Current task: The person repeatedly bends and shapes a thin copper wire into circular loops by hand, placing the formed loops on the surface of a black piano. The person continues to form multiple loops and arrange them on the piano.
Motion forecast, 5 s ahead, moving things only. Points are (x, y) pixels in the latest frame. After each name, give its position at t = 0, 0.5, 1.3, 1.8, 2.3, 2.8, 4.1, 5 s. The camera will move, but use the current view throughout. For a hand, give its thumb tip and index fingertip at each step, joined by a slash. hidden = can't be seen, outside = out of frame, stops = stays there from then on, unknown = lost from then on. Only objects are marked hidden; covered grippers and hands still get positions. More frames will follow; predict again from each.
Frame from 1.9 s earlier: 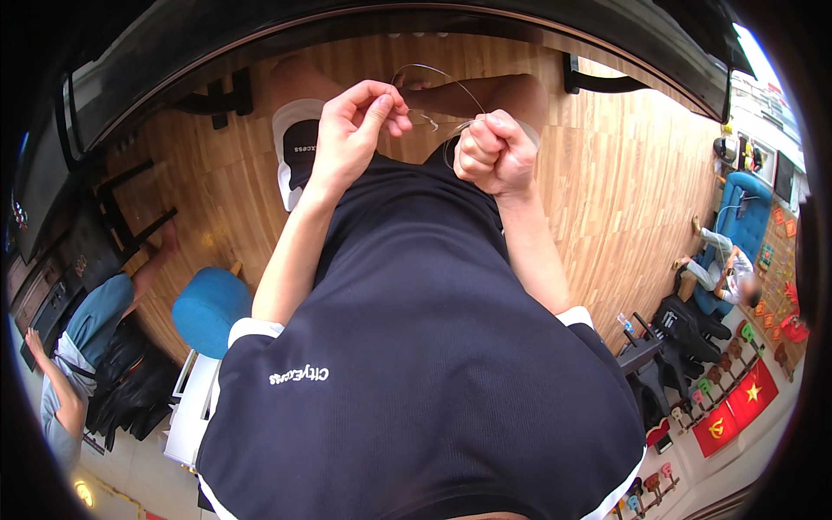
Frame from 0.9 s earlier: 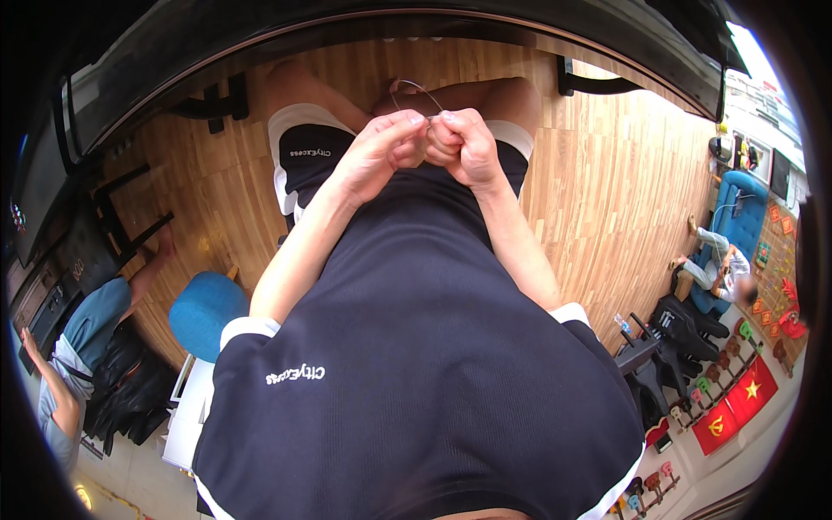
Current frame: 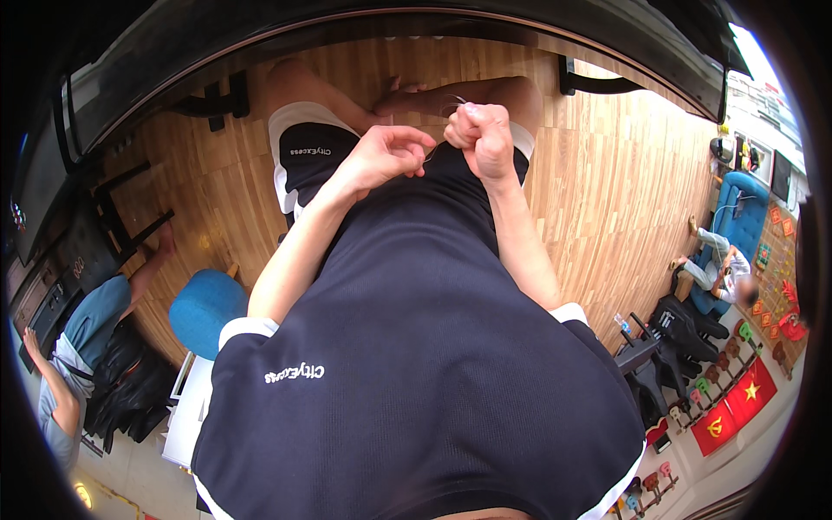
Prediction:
thin copper wire: (445, 130) (460, 106) (435, 98) (429, 106) (424, 120) (429, 116) (428, 121) (416, 124)
left hand: (419, 161)/(431, 148) (415, 141)/(420, 138) (402, 120)/(410, 119) (422, 128)/(431, 130) (428, 129)/(431, 135) (431, 143)/(436, 128) (417, 127)/(426, 123) (398, 107)/(408, 115)
right hand: (467, 105)/(483, 140) (504, 94)/(508, 129) (481, 98)/(494, 131) (466, 104)/(480, 138) (451, 112)/(472, 146) (458, 117)/(476, 150) (463, 117)/(460, 152) (437, 126)/(432, 125)

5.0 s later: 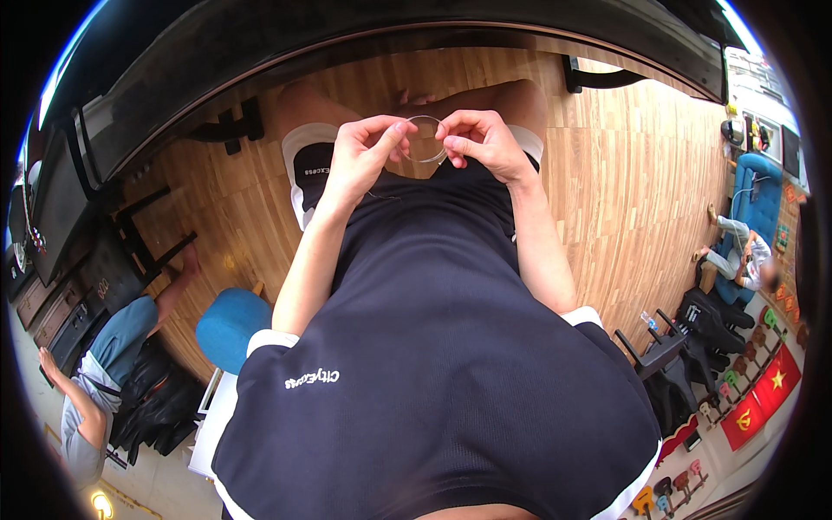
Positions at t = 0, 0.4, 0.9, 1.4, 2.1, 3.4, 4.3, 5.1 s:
thin copper wire: (424, 139) (422, 134) (433, 140) (440, 137) (431, 128) (435, 160) (425, 130) (424, 123)
left hand: (404, 124)/(415, 131) (407, 126)/(415, 126) (435, 148)/(439, 140) (444, 159)/(452, 149) (409, 127)/(421, 125) (414, 143)/(416, 139) (399, 132)/(412, 133) (425, 148)/(418, 145)
right hand: (444, 140)/(439, 139) (445, 136)/(438, 131) (439, 126)/(436, 126) (444, 120)/(442, 122) (432, 139)/(438, 142) (441, 141)/(438, 140) (447, 120)/(443, 123) (448, 117)/(446, 120)

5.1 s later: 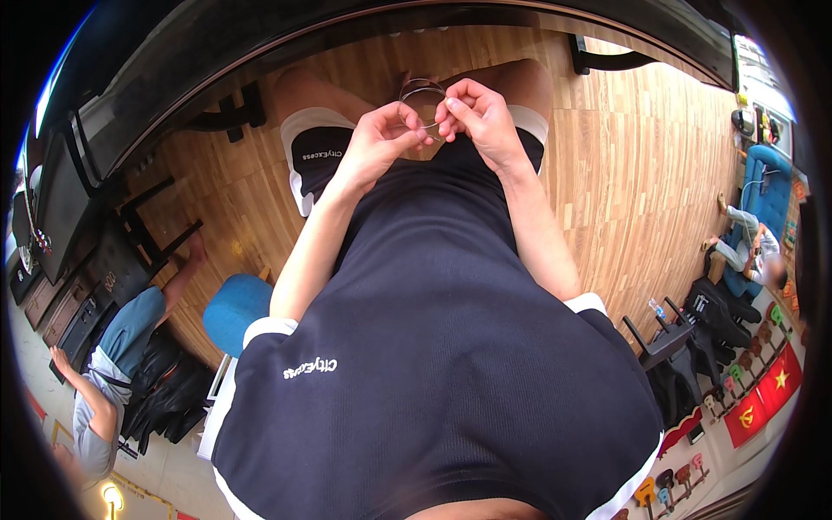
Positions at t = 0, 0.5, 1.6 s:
thin copper wire: (424, 105) (441, 91) (425, 123)
left hand: (425, 131)/(418, 127) (413, 136)/(415, 122) (405, 112)/(407, 113)
right hand: (449, 99)/(446, 102) (466, 89)/(465, 93) (438, 117)/(436, 113)

